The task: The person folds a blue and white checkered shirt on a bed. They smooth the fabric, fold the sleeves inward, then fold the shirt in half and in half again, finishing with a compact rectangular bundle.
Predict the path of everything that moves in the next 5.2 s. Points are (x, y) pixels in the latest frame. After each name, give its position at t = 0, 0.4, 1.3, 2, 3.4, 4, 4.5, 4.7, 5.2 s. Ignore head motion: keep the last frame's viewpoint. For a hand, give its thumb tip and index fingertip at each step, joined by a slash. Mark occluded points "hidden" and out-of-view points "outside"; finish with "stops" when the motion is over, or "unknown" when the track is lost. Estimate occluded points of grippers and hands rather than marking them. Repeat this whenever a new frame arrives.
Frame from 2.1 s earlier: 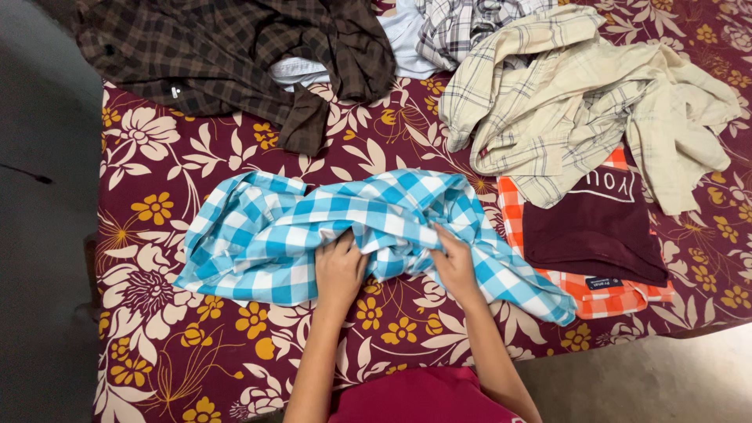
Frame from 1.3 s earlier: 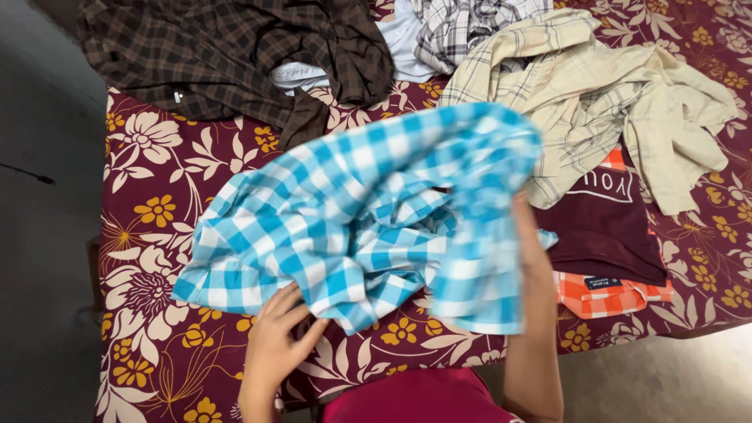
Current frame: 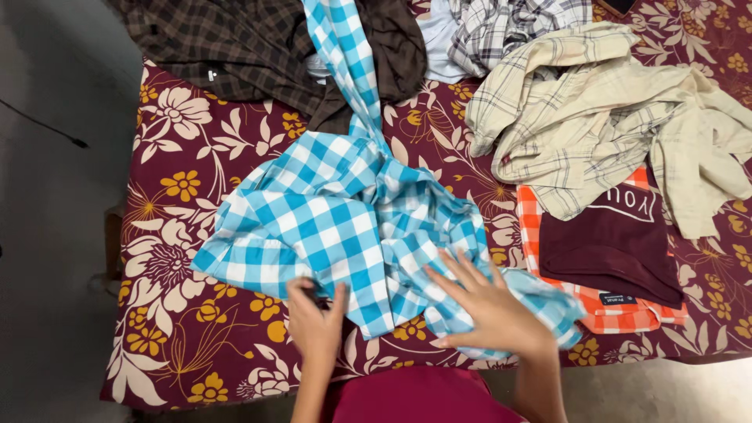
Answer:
blue and white checkered shirt: (364, 241) (378, 209) (367, 216) (383, 239) (361, 247) (361, 281) (369, 281) (376, 257) (382, 252)
left hand: (347, 282)/(315, 287) (369, 298)/(369, 297) (281, 400)/(278, 410) (325, 278)/(278, 255) (187, 207)/(167, 205) (258, 195)/(221, 172) (260, 171)/(245, 168) (178, 163)/(167, 162) (255, 183)/(213, 157)
right hand: (433, 333)/(427, 255) (547, 189)/(542, 154) (394, 297)/(391, 268) (384, 368)/(389, 359) (545, 235)/(553, 245) (570, 359)/(586, 346) (519, 300)/(498, 275) (603, 218)/(604, 214) (552, 163)/(581, 145)

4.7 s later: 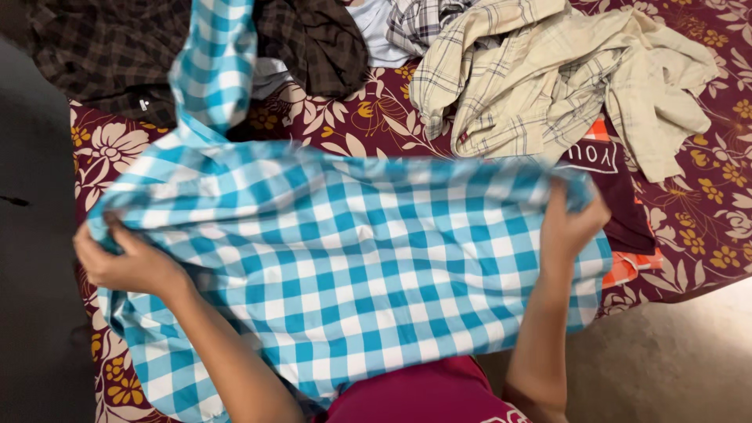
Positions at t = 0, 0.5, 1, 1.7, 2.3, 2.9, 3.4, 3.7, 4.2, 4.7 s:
blue and white checkered shirt: (347, 264) (355, 256) (363, 262) (348, 252) (348, 276) (334, 282) (339, 281) (340, 281) (330, 285) (334, 278)
left hand: (116, 217)/(106, 217) (208, 216)/(157, 200) (234, 305)/(214, 288) (148, 381)/(163, 375) outside (233, 383)/(176, 397) (256, 236)/(245, 218) (163, 220)/(151, 229) (138, 210)/(132, 227) (151, 214)/(143, 230)
right hand: (557, 183)/(559, 179) (501, 136)/(525, 113) (521, 241)/(559, 221) (527, 280)/(562, 269) (523, 317)/(539, 316) (479, 326)/(468, 317) (334, 239)/(337, 204) (331, 230)/(336, 195) (332, 234)/(334, 200) (429, 248)/(425, 230)

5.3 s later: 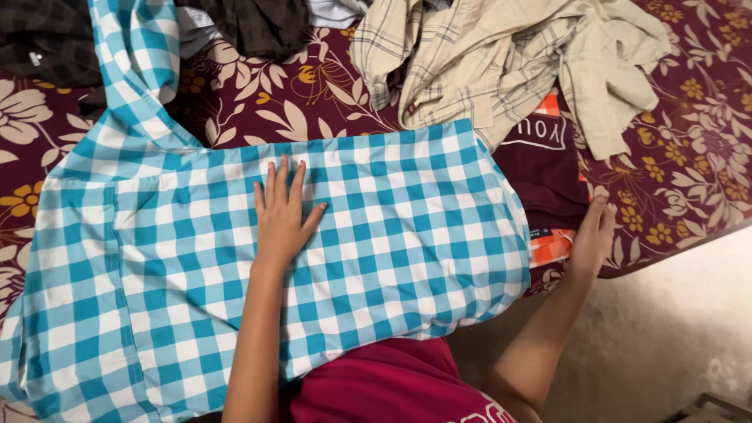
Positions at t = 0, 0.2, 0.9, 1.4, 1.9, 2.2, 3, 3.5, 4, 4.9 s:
blue and white checkered shirt: (270, 264) (270, 264) (279, 257) (271, 261) (281, 260) (274, 258) (275, 255) (279, 253) (285, 258) (292, 253)
stack of folded maroon and orange clothes: (545, 182) (548, 182) (566, 181) stops
left hand: (328, 204)/(303, 163) (322, 202)/(307, 171) (364, 152)/(341, 123) (376, 169)/(355, 142) (377, 135)/(359, 116) (332, 262)/(341, 229) (64, 401)/(25, 420) (54, 422)/outside outside (268, 254)/(254, 219)
right hand: (589, 199)/(595, 202) (572, 203)/(598, 196) (464, 162)/(487, 132) (434, 151)/(460, 150) (459, 128)/(480, 109) (388, 273)/(390, 228) (485, 272)/(516, 268) (495, 286)/(504, 278) (505, 270)/(528, 260) (371, 242)/(377, 214)

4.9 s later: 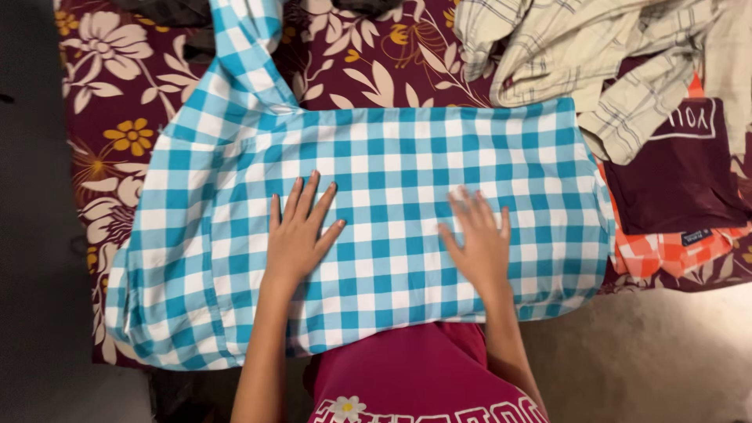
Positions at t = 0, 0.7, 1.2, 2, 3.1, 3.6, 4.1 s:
blue and white checkered shirt: (358, 223) (360, 224) (362, 228) (359, 250) (353, 250) (344, 257) (348, 257)
left hand: (342, 224)/(332, 187) (174, 137)/(127, 136) (174, 128)/(150, 136) (180, 153)/(173, 160) (417, 196)/(418, 150) (420, 209)/(419, 165) (414, 206)/(418, 165)
right hand: (445, 227)/(454, 199) (484, 184)/(503, 156) (504, 140)/(532, 111) (497, 187)/(487, 167) (574, 164)/(600, 155) (445, 177)/(444, 152) (534, 180)/(545, 152)

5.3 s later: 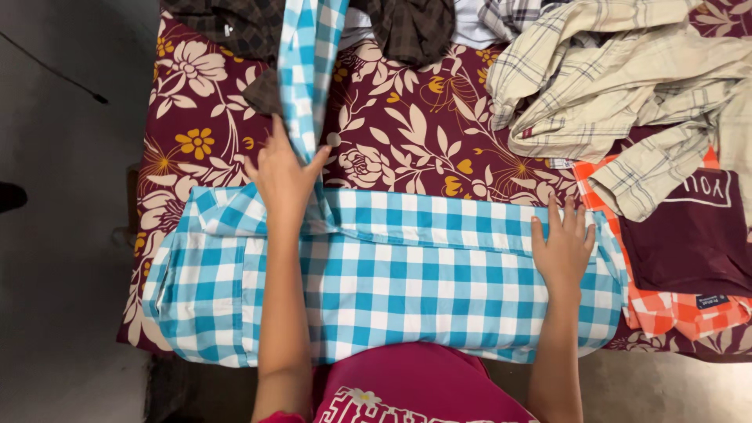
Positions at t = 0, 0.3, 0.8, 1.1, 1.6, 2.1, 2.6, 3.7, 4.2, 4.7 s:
left hand: (324, 151)/(278, 122) (341, 249)/(328, 236) (267, 229)/(261, 214) (202, 212)/(162, 206) (200, 187)/(161, 179) (232, 197)/(199, 187) (321, 231)/(305, 195) (241, 296)/(206, 294) (214, 293)/(221, 313) (231, 349)/(241, 335)
right hand: (533, 220)/(551, 198) (498, 236)/(515, 214) (355, 224)/(356, 197) (354, 218)/(349, 197) (350, 215)/(347, 188) (351, 238)/(343, 220) (363, 213)/(359, 215) (328, 259)/(305, 268) (312, 273)/(306, 271) (315, 272)/(311, 268)

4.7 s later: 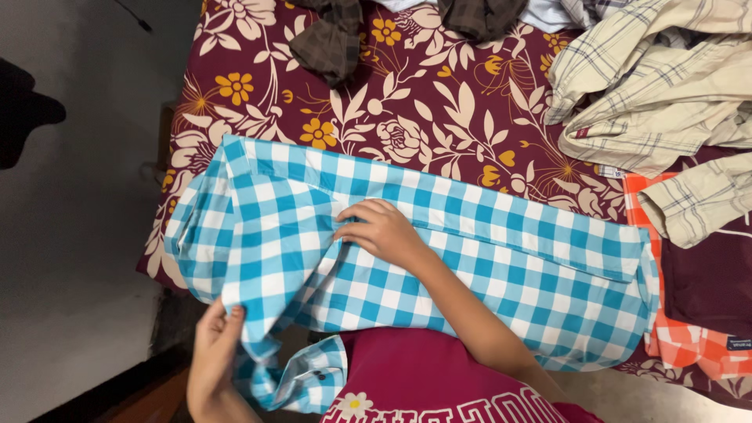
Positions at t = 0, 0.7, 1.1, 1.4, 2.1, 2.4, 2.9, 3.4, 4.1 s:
left hand: (245, 302)/(256, 290) (234, 287)/(222, 281) (361, 190)/(342, 156) (342, 181)/(324, 147) (288, 187)/(244, 160) (251, 198)/(223, 184) (231, 197)/(215, 186) (264, 201)/(221, 174) (448, 223)/(461, 190)
right hand: (342, 242)/(338, 238) (348, 252)/(341, 239) (361, 208)/(354, 177) (396, 213)/(391, 184) (573, 282)/(570, 262) (606, 280)/(588, 253) (627, 300)/(606, 264) (593, 317)/(569, 268) (482, 236)/(494, 205)

